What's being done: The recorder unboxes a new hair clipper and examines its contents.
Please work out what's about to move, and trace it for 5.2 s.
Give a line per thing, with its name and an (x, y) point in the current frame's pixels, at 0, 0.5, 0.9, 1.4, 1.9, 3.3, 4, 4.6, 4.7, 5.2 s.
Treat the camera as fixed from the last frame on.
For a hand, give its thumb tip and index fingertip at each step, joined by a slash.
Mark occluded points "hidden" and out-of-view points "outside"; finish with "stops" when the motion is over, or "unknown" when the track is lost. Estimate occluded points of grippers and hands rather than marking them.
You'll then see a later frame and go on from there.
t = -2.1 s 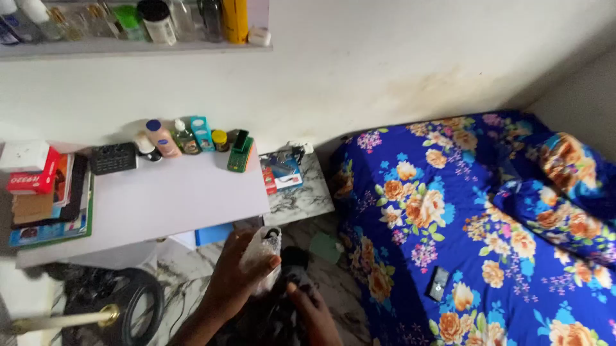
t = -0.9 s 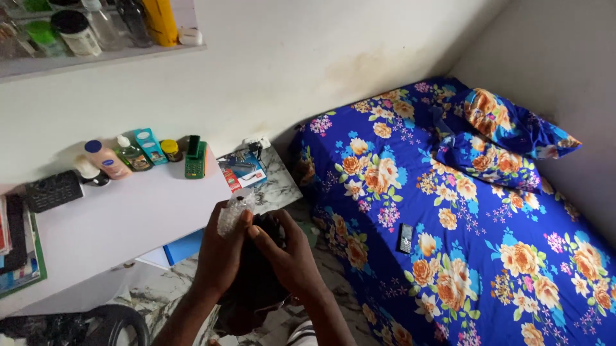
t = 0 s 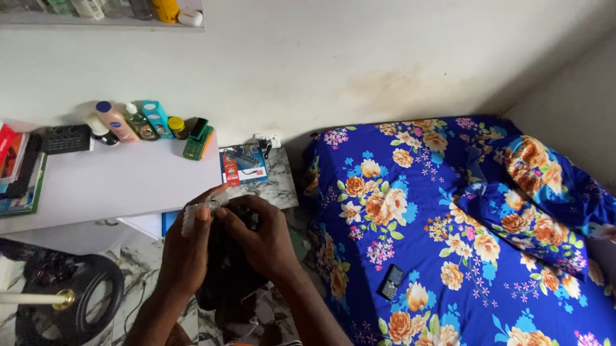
bubble-wrapped hair clipper: (197, 217) (197, 213) (184, 216) (150, 216) (146, 206) (148, 211) (165, 191) (139, 145) (155, 146) (169, 149)
black barber cape: (229, 269) (232, 266) (225, 256) (202, 280) (185, 281) (187, 275) (184, 234) (158, 202) (164, 202) (137, 181)
left hand: (202, 205)/(218, 186) (203, 202)/(208, 201) (195, 203)/(204, 203) (129, 193)/(150, 188) (92, 184)/(146, 169) (151, 212)/(159, 209) (167, 190)/(174, 189) (144, 146)/(143, 144) (159, 146)/(156, 144) (172, 147)/(172, 146)
right hand: (222, 214)/(224, 208) (225, 210)/(232, 202) (218, 202)/(219, 200) (152, 265)/(183, 231) (163, 243)/(165, 235) (171, 225)/(173, 223) (185, 185)/(188, 191) (173, 156)/(175, 152) (175, 155)/(176, 151) (179, 160)/(181, 155)

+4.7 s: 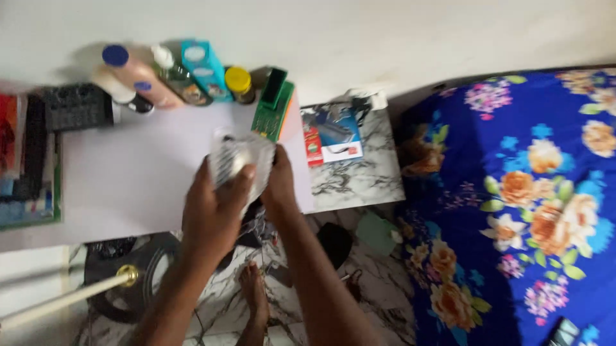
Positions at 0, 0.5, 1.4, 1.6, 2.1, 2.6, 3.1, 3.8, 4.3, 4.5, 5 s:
bubble-wrapped hair clipper: (241, 168) (258, 158) (332, 176) (329, 176) (326, 167) (334, 155) (334, 154) (336, 155) (336, 153) (340, 155) (352, 178)
black barber cape: (245, 226) (205, 189) (248, 189) stops
bunch of keys with blue fob: (332, 112) (332, 112) (332, 112) (332, 112) (332, 112) (332, 112) (339, 121) (339, 122) (344, 127) (354, 123) (339, 137)
left hand: (249, 171)/(241, 159) (264, 158)/(259, 148) (335, 168)/(325, 166) (333, 168)/(321, 161) (329, 161)/(304, 156) (338, 156)/(317, 154) (339, 154)/(318, 153) (341, 156)/(327, 153) (341, 155)/(324, 152) (344, 157)/(329, 153) (349, 166)/(343, 159)
right hand: (259, 155)/(257, 143) (264, 160)/(264, 148) (360, 171)/(363, 165) (364, 164)/(369, 157) (361, 157)/(362, 157) (351, 143)/(352, 136) (333, 132)/(338, 119) (333, 137)/(340, 122) (345, 129)/(347, 127) (357, 127)/(358, 126) (347, 141)/(344, 142)

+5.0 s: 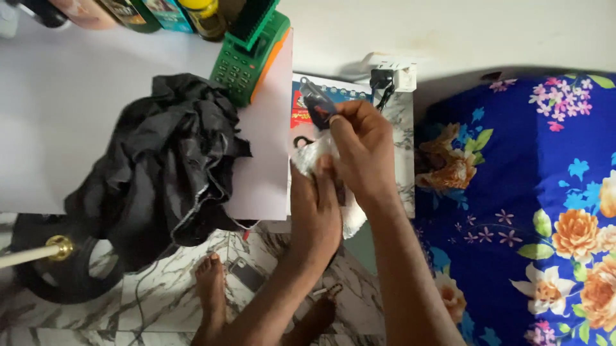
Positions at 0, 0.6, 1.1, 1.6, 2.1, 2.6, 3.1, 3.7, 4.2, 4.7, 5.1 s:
bubble-wrapped hair clipper: (329, 181) (279, 212) (297, 208) (301, 212) (332, 218) (334, 183) (313, 173) (310, 173) (313, 180) (311, 197) (322, 186)
bunch of keys with blue fob: (324, 113) (252, 154) (246, 146) stops
single metal key: (344, 178) (344, 178) (344, 178) (344, 178) (344, 178) (344, 178) (344, 178) (344, 178) (346, 186) (325, 159) (235, 169)
blue and white clipper box: (329, 113) (329, 113) (329, 113) (329, 113) (329, 113) (329, 113) (337, 123) (335, 121) stops
short black USB cable: (328, 141) (328, 141) (328, 141) (325, 149) (361, 159) (366, 200) (357, 208) (359, 205) (352, 180) (351, 185) (350, 190)
left hand: (326, 159)/(324, 148) (270, 193)/(277, 174) (299, 200)/(290, 179) (303, 208)/(295, 191) (337, 215)/(324, 195) (341, 178)/(328, 172) (322, 163)/(289, 139) (318, 164)/(291, 144) (322, 173)/(305, 156) (320, 186)/(298, 167) (329, 214)/(320, 194)
right hand: (334, 120)/(329, 120) (250, 159)/(249, 144) (335, 146)/(336, 139) (332, 159)/(337, 159) (407, 155)/(395, 153) (374, 167)/(374, 175) (370, 160)/(367, 172) (365, 154)/(362, 165) (343, 185)/(352, 186) (336, 157)/(344, 160) (240, 178)/(251, 167)

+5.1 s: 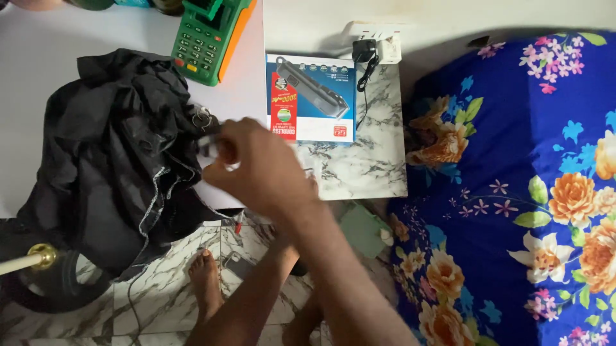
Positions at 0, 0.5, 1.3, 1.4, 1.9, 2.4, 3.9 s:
bubble-wrapped hair clipper: (308, 168) (286, 165) (289, 143) (291, 149) (316, 198) (317, 165) (367, 185)
single metal key: (208, 159) (212, 179) stops
blue and white clipper box: (310, 98) (310, 98) (311, 101) (312, 106) (335, 150) (345, 165) (326, 158)
short black USB cable: (338, 168) (337, 175) (353, 150) (355, 154) (378, 183) (400, 153) hidden
left hand: (318, 196)/(307, 176) (299, 164)/(266, 147) (299, 147)/(272, 125) (300, 153)/(272, 132) (325, 204)/(299, 180) (321, 153)/(306, 134) (373, 194)/(356, 165)
right hand: (214, 169)/(226, 155) (354, 124)/(347, 122) (342, 139)/(351, 139) (343, 145)/(353, 149) (373, 187)/(377, 182) (390, 158)/(391, 156) (338, 216)/(331, 223)

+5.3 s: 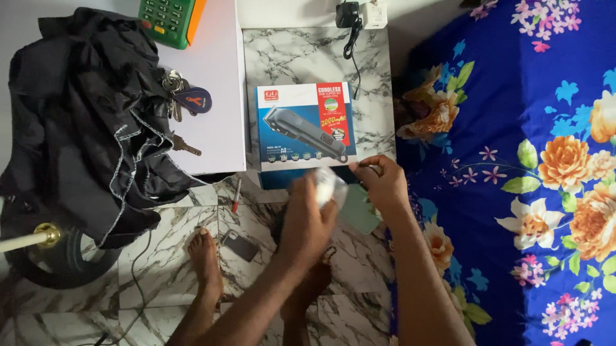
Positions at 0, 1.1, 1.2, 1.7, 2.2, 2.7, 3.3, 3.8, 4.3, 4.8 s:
bubble-wrapped hair clipper: (325, 190) (354, 127) (354, 123) (366, 116) (390, 76) (361, 98) (363, 126) (377, 140) (354, 158) (357, 134)
blue and white clipper box: (305, 128) (325, 119) (323, 119) (338, 120) (377, 105) (393, 109) (394, 117) (389, 115) (389, 118) (383, 116)
short black USB cable: (367, 168) (364, 149) (365, 147) (372, 137) (404, 135) (403, 137) (380, 133) hidden hidden hidden
left hand: (332, 201)/(318, 172) (359, 142)/(336, 96) (361, 141)/(336, 91) (373, 133)/(357, 81) (392, 89)/(386, 37) (380, 92)/(366, 50) (389, 96)/(370, 85) (388, 91)/(377, 85) (380, 112)/(365, 90) (352, 110)/(344, 109)
right hand: (351, 166)/(361, 170) (351, 145)/(370, 133) (354, 140)/(373, 133) (370, 135)/(377, 131) (402, 142)/(408, 142) (399, 134)/(389, 136) (370, 130)/(370, 128) (383, 142)/(373, 149) (364, 148)/(352, 160) (394, 134)/(379, 144)

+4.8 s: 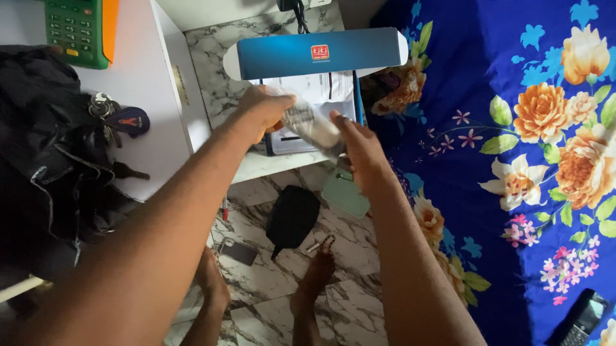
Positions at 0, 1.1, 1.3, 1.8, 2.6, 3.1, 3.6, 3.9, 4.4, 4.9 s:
bubble-wrapped hair clipper: (308, 123) (308, 116) (310, 116) (308, 117) (315, 111) (310, 111) stops
blue and white clipper box: (313, 102) (313, 102) (313, 102) (313, 102) (313, 102) (313, 102) (313, 102) (313, 102) (313, 102) (298, 90)
short black USB cable: hidden (335, 116) (332, 120) (330, 118) (345, 118) (323, 119) (310, 131) (306, 138) (309, 144) hidden
left hand: (294, 99)/(289, 100) (287, 122)/(281, 116) (285, 125)/(284, 114) (277, 125)/(278, 119) (328, 119)/(314, 129) (322, 140)/(312, 137) (291, 111)/(288, 118) (279, 137)/(272, 114) (289, 129)/(292, 122) (300, 75)/(298, 77)
right hand: (338, 115)/(332, 129) (329, 123)/(336, 107) (325, 125)/(336, 106) (327, 121)/(332, 108) (383, 99)/(362, 95) (365, 111)/(348, 109) (338, 117)/(339, 112) (326, 139)/(331, 128) (363, 105)/(358, 126) (312, 59)/(327, 63)

